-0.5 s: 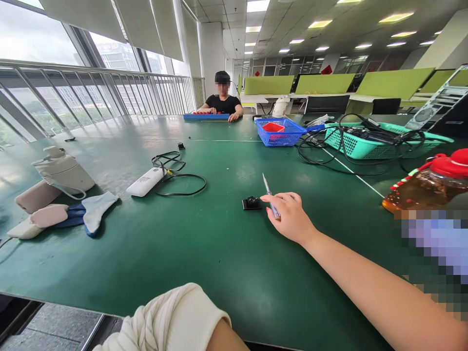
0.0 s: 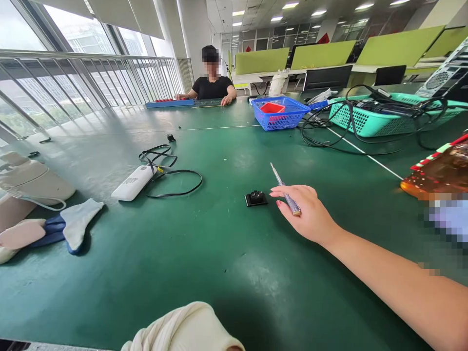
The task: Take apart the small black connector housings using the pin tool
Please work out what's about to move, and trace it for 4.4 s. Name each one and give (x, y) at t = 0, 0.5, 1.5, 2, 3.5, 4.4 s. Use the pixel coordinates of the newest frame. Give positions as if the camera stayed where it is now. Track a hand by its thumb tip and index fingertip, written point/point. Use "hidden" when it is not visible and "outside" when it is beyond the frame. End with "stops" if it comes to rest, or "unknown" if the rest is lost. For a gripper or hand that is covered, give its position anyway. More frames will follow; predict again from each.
screwdriver-style pin tool with clear handle: (285, 191) (290, 199) (285, 224) (280, 228) (283, 217) (290, 204)
right hand: (280, 202)/(272, 193) (284, 202)/(277, 201) (274, 222)/(278, 226) (267, 230)/(274, 230) (274, 216)/(275, 219) (281, 203)/(281, 208)

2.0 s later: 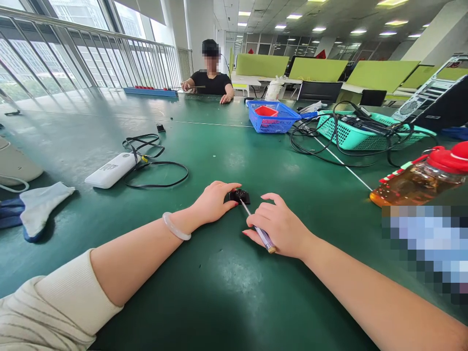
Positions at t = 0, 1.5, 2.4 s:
screwdriver-style pin tool with clear handle: (258, 227) (261, 216) (269, 205)
right hand: (246, 228)/(252, 229) (253, 215)/(254, 218) (262, 203)/(261, 207)

